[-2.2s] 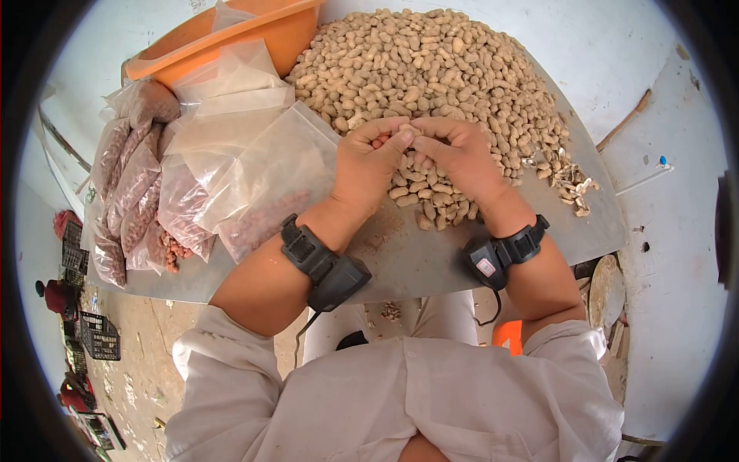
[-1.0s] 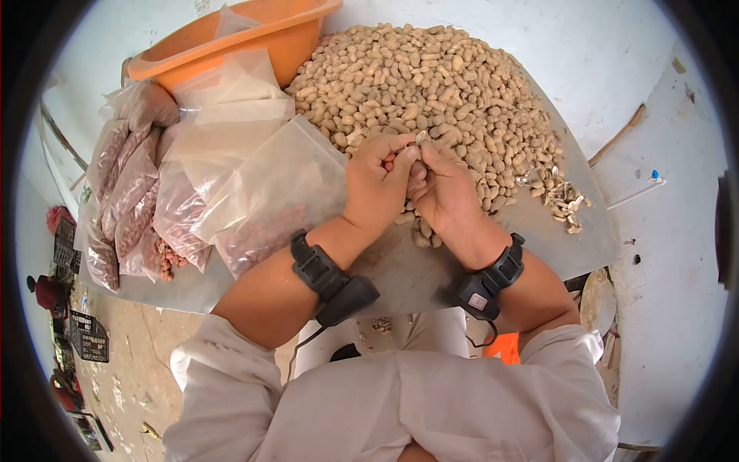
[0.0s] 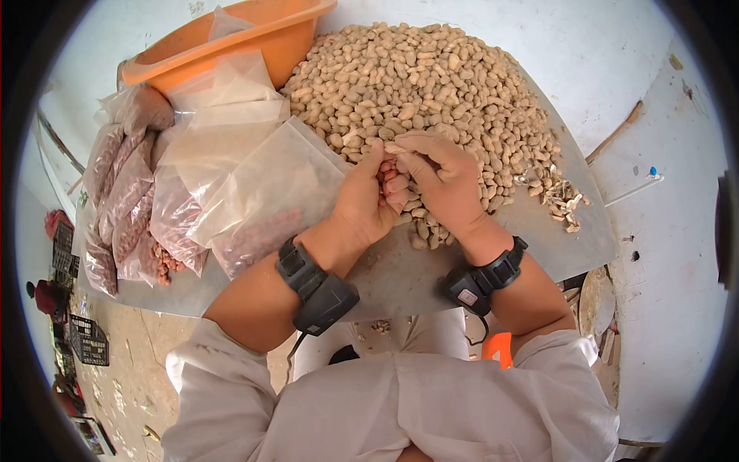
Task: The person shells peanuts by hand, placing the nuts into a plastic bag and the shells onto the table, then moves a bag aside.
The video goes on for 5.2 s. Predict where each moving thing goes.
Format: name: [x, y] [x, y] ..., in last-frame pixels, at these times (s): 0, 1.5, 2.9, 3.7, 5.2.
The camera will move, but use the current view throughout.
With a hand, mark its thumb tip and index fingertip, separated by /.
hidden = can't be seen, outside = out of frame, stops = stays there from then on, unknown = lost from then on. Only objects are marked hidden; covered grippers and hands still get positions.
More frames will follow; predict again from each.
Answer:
handful of red peanut kernels: [387, 176] hidden [379, 159] [377, 157] [383, 182]
left hand: [378, 141]/[391, 159] [378, 138]/[384, 134] [405, 150]/[408, 150] [400, 149]/[406, 150] [383, 142]/[396, 155]
right hand: [409, 152]/[404, 142] [412, 155]/[407, 146] [419, 154]/[411, 150] [418, 156]/[417, 155] [416, 154]/[416, 138]

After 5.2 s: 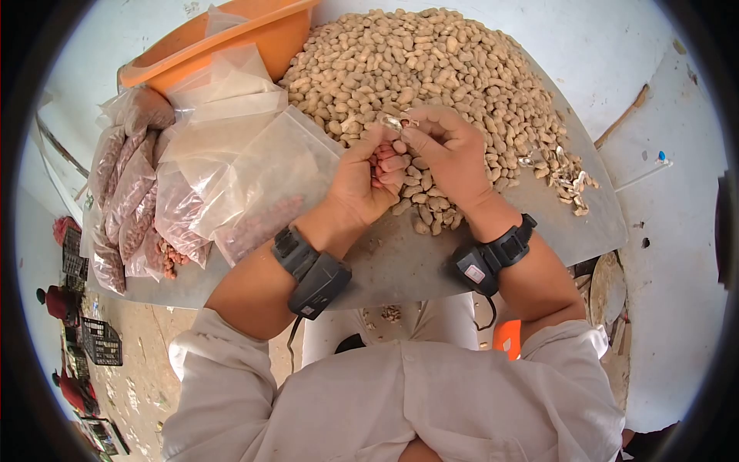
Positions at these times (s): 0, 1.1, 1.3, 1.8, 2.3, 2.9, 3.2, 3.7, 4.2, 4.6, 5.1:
handful of red peanut kernels: [380, 165] [374, 144] [375, 147] [380, 155] [385, 162] [369, 155] [367, 153] [357, 149] stops
left hand: [378, 125]/[392, 137] [398, 130]/[404, 140] [391, 127]/[401, 134] [394, 131]/[407, 131] [378, 127]/[393, 142] [375, 123]/[383, 129] [363, 119]/[376, 124] [351, 116]/[369, 118] [360, 116]/[376, 120] [352, 113]/[366, 120] [350, 114]/[368, 122]
right hand: [411, 134]/[411, 119] [410, 141]/[408, 129] [416, 134]/[417, 121] [414, 128]/[411, 125] [407, 134]/[410, 126] [528, 118]/[531, 114] [466, 176]/[467, 166] [426, 183]/[429, 179] [474, 207]/[476, 198] [469, 202]/[471, 193] [456, 142]/[453, 138]

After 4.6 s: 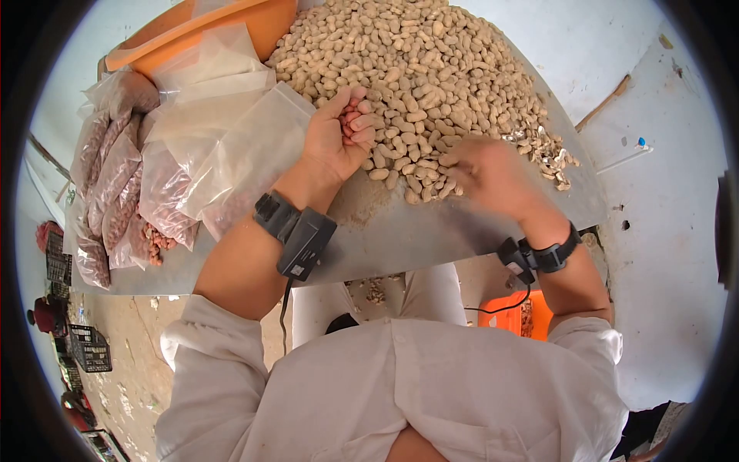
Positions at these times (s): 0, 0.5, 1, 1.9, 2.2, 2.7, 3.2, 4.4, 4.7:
handful of red peanut kernels: [349, 122] [351, 122] [369, 134] [374, 119] [365, 113] [379, 136] [380, 135] [409, 147] [417, 150]
peanut pod: hidden hidden [404, 99] [402, 114] [405, 101] [390, 108] [397, 106] hidden hidden
left hand: [345, 86]/[359, 93] [343, 87]/[361, 95] [379, 97]/[385, 95] [402, 114]/[407, 117] [390, 102]/[401, 102] [376, 102]/[389, 112] [374, 101]/[395, 113] [443, 140]/[437, 135] [385, 76]/[381, 77]
right hand: [459, 171]/[460, 162] [444, 116]/[442, 112] [413, 110]/[408, 102] [407, 125]/[391, 108] [410, 110]/[402, 93] [410, 115]/[395, 91] [410, 111]/[403, 101] [431, 133]/[410, 124] [446, 134]/[414, 117]

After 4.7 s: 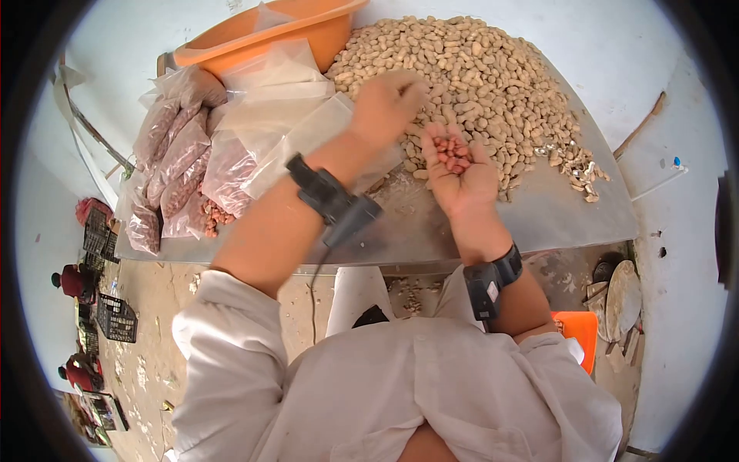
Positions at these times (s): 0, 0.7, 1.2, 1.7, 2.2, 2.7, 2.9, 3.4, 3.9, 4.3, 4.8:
clear zip bag partly filled with kernels: [314, 148] [344, 165] [344, 167] [344, 171] [339, 173] [285, 160] [298, 160] [339, 163] [322, 143] stops
handful of red peanut kernels: [453, 154] [462, 152] [438, 142] [393, 128] [367, 129] hidden hidden hidden hidden hidden hidden
left hand: [424, 89]/[422, 90] [364, 117]/[364, 115] [345, 121]/[346, 100] [355, 124]/[363, 117] [346, 125]/[352, 105] [241, 114]/[248, 78] [266, 103]/[277, 69] [334, 76]/[342, 65] [380, 68]/[398, 65] [416, 92]/[419, 84] [440, 105]/[441, 101]
right hand: [478, 141]/[450, 125] [489, 137]/[461, 122] [464, 124]/[435, 116] [419, 107]/[385, 104] [376, 88]/[356, 100] [490, 71]/[468, 68] [484, 82]/[470, 83] [485, 152]/[480, 146] [459, 117]/[457, 109] [454, 107]/[447, 96] [451, 110]/[442, 96]

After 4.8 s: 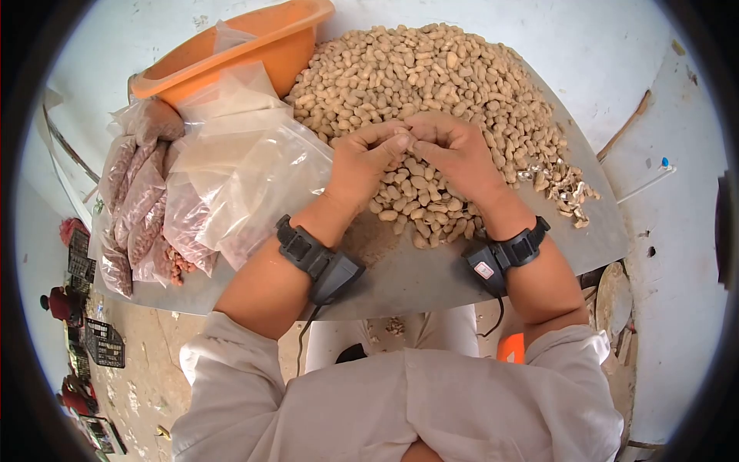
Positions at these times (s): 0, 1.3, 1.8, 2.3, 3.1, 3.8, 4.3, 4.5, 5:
peanut pod: [405, 135] [403, 134] [407, 135] [390, 139] [452, 120] hidden hidden hidden hidden
few red peanut kernels: hidden hidden hidden [386, 160] [383, 152] [380, 145] hidden hidden hidden
left hand: [406, 138]/[407, 131] [400, 131]/[409, 146] [393, 128]/[408, 142] [384, 134]/[401, 137] [372, 125]/[387, 123] [404, 144]/[404, 129] [410, 150]/[414, 142] [409, 152]/[411, 156] [413, 145]/[418, 156]
right hand: [418, 144]/[408, 127] [405, 146]/[395, 131] [412, 134]/[401, 134] [401, 150]/[395, 132] [468, 102]/[462, 104] [422, 151]/[424, 150] [417, 138]/[413, 141] [413, 139]/[413, 147] [418, 133]/[407, 139]

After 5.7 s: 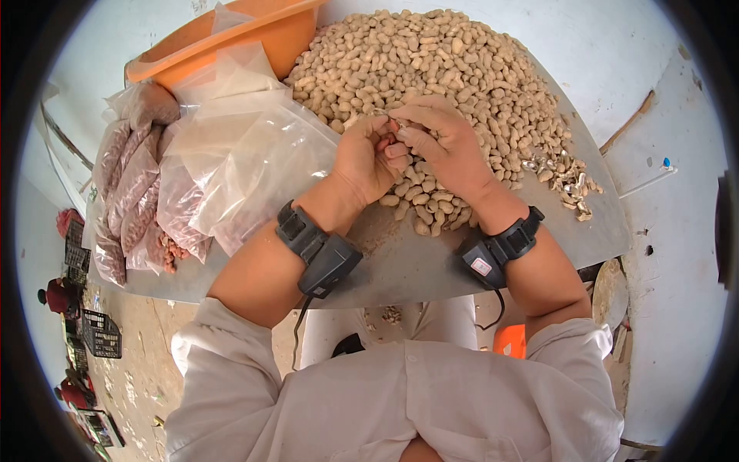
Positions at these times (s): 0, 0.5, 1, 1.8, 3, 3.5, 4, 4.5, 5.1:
peanut pod: hidden hidden hidden [421, 132] [414, 125] [412, 114] [407, 124] [412, 130] hidden
left hand: [384, 117]/[389, 127] [385, 127]/[383, 133] [411, 120]/[420, 127] [407, 119]/[416, 120] [417, 130]/[423, 136] [404, 115]/[414, 125] [398, 124]/[405, 130] [400, 129]/[418, 129] [384, 105]/[395, 109]
right hand: [408, 132]/[399, 115] [414, 132]/[401, 118] [430, 109]/[426, 117] [430, 139]/[424, 131] [414, 128]/[405, 117] [422, 121]/[413, 107] [419, 130]/[413, 114] [415, 137]/[413, 126] [431, 134]/[425, 126]

